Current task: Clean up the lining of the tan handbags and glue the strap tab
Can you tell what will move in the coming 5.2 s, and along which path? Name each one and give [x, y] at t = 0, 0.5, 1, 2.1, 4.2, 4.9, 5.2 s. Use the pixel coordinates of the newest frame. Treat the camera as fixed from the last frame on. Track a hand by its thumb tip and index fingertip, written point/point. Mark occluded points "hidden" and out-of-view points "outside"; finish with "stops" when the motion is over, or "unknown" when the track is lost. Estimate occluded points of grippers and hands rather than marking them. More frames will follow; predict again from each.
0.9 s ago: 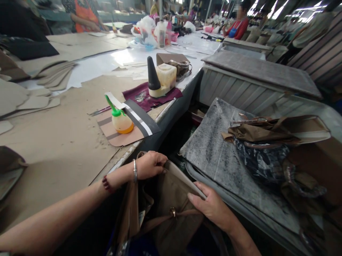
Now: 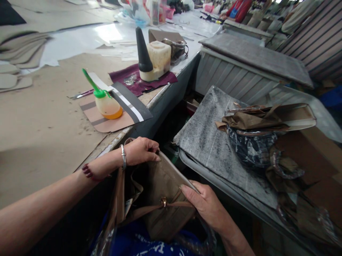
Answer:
tan handbag with plastic-wrapped handles: [155, 199] [152, 199] [145, 199] [143, 192] [144, 160] [140, 202] [140, 200]
left hand: [160, 158]/[150, 156] [159, 159]/[149, 157] [153, 157]/[143, 155] [153, 156]/[143, 155] [136, 154]/[138, 155] [137, 153]/[136, 154] [137, 151]/[135, 154]
right hand: [183, 187]/[181, 197] [183, 186]/[182, 196] [175, 176]/[170, 173] [157, 163]/[167, 171] [150, 156]/[152, 163] [145, 159]/[150, 164] [143, 163]/[151, 164]

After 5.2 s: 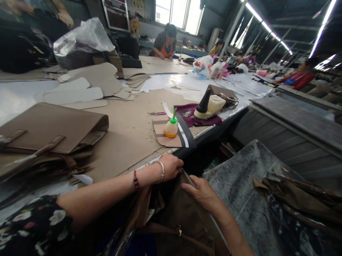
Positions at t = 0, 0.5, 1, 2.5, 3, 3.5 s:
tan handbag with plastic-wrapped handles: [170, 217] [169, 216] [170, 218] hidden [88, 148] [111, 151]
left hand: [180, 170]/[177, 172] [178, 171]/[176, 173] [170, 188]/[168, 192] [110, 251]/[145, 220] unknown
right hand: [182, 184]/[186, 189] [180, 188]/[185, 188] [181, 196]/[185, 189] unknown

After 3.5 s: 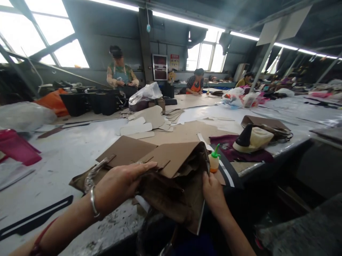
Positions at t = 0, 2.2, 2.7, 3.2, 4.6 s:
tan handbag with plastic-wrapped handles: [171, 181] [175, 178] [200, 245] hidden [34, 207]
left hand: [143, 176]/[157, 165] [171, 194]/[144, 168] unknown
right hand: [205, 172]/[200, 176] [166, 141]/[157, 144] [141, 219]/[126, 227] unknown

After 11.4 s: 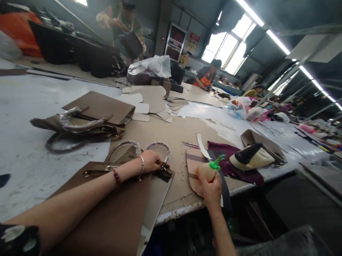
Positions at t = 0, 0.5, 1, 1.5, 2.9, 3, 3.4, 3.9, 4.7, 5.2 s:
tan handbag with plastic-wrapped handles: [112, 210] [117, 211] [119, 212] [118, 211] [118, 212] [118, 213] [118, 212] [119, 213] [120, 212] [120, 210]
glue squeeze bottle with green nozzle: [207, 172] [205, 207] [201, 192] [197, 186] [197, 185] [197, 182] [197, 182] [192, 202] [192, 205] [189, 222]
right hand: [201, 172]/[211, 169] [204, 207]/[204, 192] [197, 198]/[198, 180] [196, 191]/[190, 175] [197, 186]/[189, 174] [197, 185]/[190, 173] [197, 186]/[190, 173] [194, 204]/[184, 191] [193, 206]/[185, 192] [191, 224]/[183, 205]

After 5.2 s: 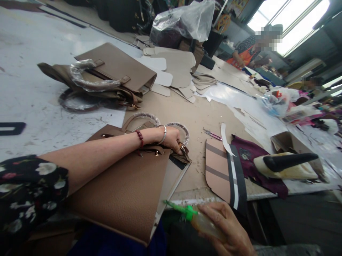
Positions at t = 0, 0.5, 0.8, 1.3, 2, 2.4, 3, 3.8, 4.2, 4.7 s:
tan handbag with plastic-wrapped handles: [131, 186] [130, 186] [129, 186] [128, 190] [143, 153] [142, 154] [163, 150] [151, 176] [151, 179] [145, 183]
glue squeeze bottle with green nozzle: [205, 224] [210, 207] [204, 223] [211, 247] [209, 222] [200, 212] [210, 205] [202, 215] [197, 218] [202, 213]
left hand: [181, 154]/[174, 150] [182, 154]/[173, 150] [182, 155]/[174, 150] [183, 149]/[175, 147] [196, 141]/[186, 138] [197, 142]/[188, 141] [219, 153]/[197, 149] [223, 198]/[193, 193] [221, 200]/[191, 194] [216, 213]/[185, 207]
right hand: [206, 226]/[201, 205] [208, 210]/[206, 193] [203, 226]/[198, 206] [205, 252]/[204, 225] [203, 224]/[207, 203] [196, 214]/[197, 194] [205, 204]/[208, 187] [196, 217]/[200, 197] [194, 219]/[196, 199] [200, 217]/[201, 197]

